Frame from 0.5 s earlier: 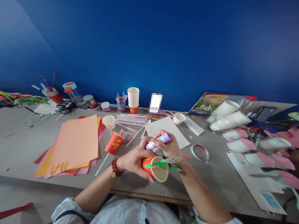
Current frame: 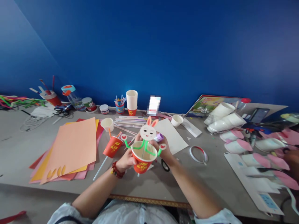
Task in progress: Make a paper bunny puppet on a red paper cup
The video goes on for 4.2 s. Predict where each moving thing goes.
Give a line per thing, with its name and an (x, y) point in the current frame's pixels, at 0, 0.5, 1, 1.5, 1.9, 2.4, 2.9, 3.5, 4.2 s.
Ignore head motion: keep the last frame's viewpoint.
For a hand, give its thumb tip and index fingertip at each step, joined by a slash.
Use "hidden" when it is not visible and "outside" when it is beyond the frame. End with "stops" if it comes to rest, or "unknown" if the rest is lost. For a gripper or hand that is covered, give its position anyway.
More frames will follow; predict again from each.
red paper cup with bunny puppet: (143, 157) (140, 145) (142, 145) (143, 145) (147, 146) (151, 144) stops
purple and white glue tube: (158, 138) (161, 117) (159, 115) stops
left hand: (135, 163)/(149, 150) (134, 145)/(143, 138) (139, 145)/(143, 139) (140, 148)/(145, 141) (145, 151)/(148, 143) (136, 142)/(141, 136) (139, 142)/(142, 136) (138, 141)/(137, 140) (137, 139)/(137, 139)
right hand: (147, 138)/(150, 141) (155, 115)/(157, 121) (155, 114)/(159, 115) (160, 116)/(162, 115) (146, 154)/(148, 136) (150, 151)/(152, 138) stops

